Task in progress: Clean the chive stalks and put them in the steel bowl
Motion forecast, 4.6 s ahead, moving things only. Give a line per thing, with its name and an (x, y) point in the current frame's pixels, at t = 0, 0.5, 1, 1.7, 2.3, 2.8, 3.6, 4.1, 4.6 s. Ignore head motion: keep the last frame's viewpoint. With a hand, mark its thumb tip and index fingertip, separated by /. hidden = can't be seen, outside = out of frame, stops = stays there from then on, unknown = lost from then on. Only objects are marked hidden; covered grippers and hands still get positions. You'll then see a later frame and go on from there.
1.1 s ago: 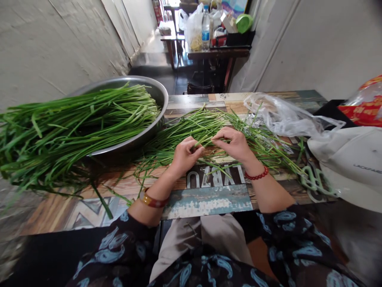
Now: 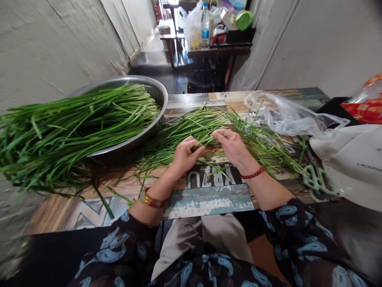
left hand: (204, 147)/(200, 153) (201, 144)/(194, 151) (199, 142)/(201, 144) (202, 145)/(200, 149) (209, 151)/(208, 151) (202, 148)/(199, 152) (202, 147)/(200, 152) (202, 148)/(198, 152) (205, 147)/(205, 151)
right hand: (214, 133)/(213, 136) (239, 123)/(238, 118) (212, 161)/(213, 160) (225, 127)/(219, 130) (213, 140)/(210, 140) (241, 123)/(235, 120) (211, 137)/(210, 138) (228, 128)/(227, 120) (215, 142)/(210, 144)

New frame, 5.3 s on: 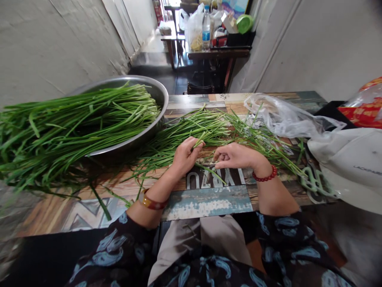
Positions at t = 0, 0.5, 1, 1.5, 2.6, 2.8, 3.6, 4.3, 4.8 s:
left hand: (202, 144)/(204, 149) (204, 144)/(207, 148) (205, 147)/(205, 148) (199, 144)/(197, 148) (201, 144)/(199, 149) (200, 143)/(199, 149) (202, 147)/(199, 153) stops
right hand: (216, 167)/(215, 163) (209, 156)/(208, 157) (219, 134)/(219, 135) (237, 131)/(233, 133) (224, 143)/(223, 144) (219, 140)/(218, 141) (223, 131)/(220, 133) (222, 130)/(220, 135) (226, 127)/(224, 129)

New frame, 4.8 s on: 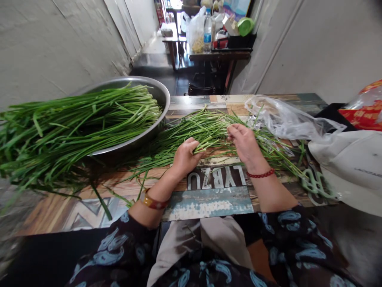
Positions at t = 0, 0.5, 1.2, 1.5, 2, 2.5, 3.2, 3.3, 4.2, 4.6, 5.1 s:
small bunch of chive stalks: (195, 151) (192, 143) (191, 146) (194, 147) (195, 148) (198, 151) (197, 150) (198, 151) (188, 152) (179, 146) (184, 146)
left hand: (202, 151)/(197, 155) (197, 142)/(198, 149) (199, 143)/(198, 149) (204, 146)/(205, 144) (205, 149)/(198, 157) (209, 151)/(200, 160) (208, 149)/(198, 159) (207, 150)/(199, 159) (195, 148)/(198, 146) (182, 141)/(188, 134) (186, 145)/(189, 141)
right hand: (226, 128)/(224, 131) (225, 142)/(225, 143) (225, 141)/(224, 142) (221, 136)/(221, 139) (220, 134)/(216, 132) (216, 137)/(212, 140) (214, 136)/(213, 140) (224, 128)/(220, 134) (199, 160)/(191, 137) (216, 142)/(214, 142) (226, 134)/(223, 137)

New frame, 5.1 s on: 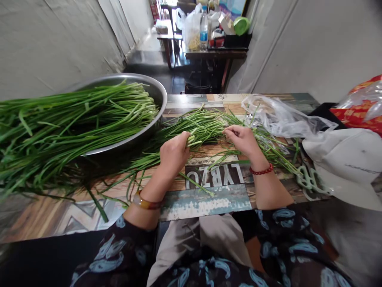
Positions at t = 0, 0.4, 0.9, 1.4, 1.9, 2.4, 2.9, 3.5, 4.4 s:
small bunch of chive stalks: (183, 145) (189, 145) (188, 147) (189, 146) (194, 149) (178, 138) (154, 133) (189, 143) (193, 148)
left hand: (184, 144)/(188, 140) (195, 144)/(194, 148) (197, 142)/(199, 141) (199, 145)/(197, 152) (199, 149)/(198, 152) (186, 133)/(185, 138) (162, 125)/(163, 128) (195, 141)/(193, 148) (206, 148)/(205, 150)
right hand: (224, 132)/(222, 136) (220, 140)/(218, 141) (212, 141)/(212, 143) (226, 134)/(223, 135) (206, 142)/(206, 146) (196, 168)/(199, 164) (211, 168)/(210, 172) (227, 132)/(226, 130) (211, 136)/(209, 139)

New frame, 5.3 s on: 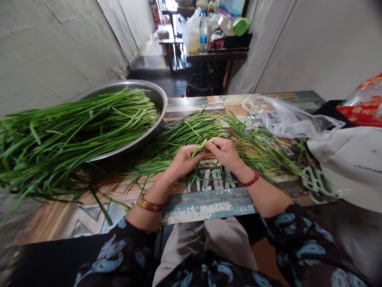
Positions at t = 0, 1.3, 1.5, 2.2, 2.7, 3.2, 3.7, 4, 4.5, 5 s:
small bunch of chive stalks: (196, 151) (195, 151) (197, 151) (185, 144) (182, 143) (185, 144) (190, 148) (174, 146) (174, 164) (159, 213)
left hand: (208, 154)/(199, 161) (205, 151)/(202, 155) (203, 151)/(197, 159) (197, 142)/(194, 148) (197, 140)/(199, 142) (197, 140)/(200, 142) (203, 148)/(206, 155) (185, 138)/(188, 143) (202, 157)/(201, 160) (206, 162)/(195, 168)
right hand: (206, 142)/(208, 150) (210, 144)/(210, 148) (230, 126)/(227, 133) (230, 127)/(229, 129) (222, 133)/(223, 136) (213, 138)/(216, 143) (207, 146)/(202, 139) (191, 183)/(186, 163) (220, 141)/(211, 112) (160, 175)/(151, 126)

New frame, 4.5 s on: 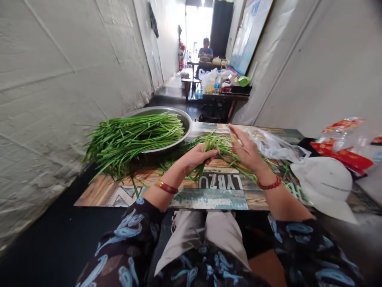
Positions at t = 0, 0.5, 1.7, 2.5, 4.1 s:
small bunch of chive stalks: (204, 155) (198, 175) (190, 146) (204, 169) (159, 136)
left hand: (221, 152)/(218, 156) (225, 151)/(217, 157) (183, 116)/(183, 129) (218, 152)/(214, 149) (187, 134)/(192, 131)
right hand: (230, 147)/(226, 132) (210, 149)/(202, 133) (207, 169)/(214, 172) (198, 173)/(198, 181) (221, 173)/(218, 175)

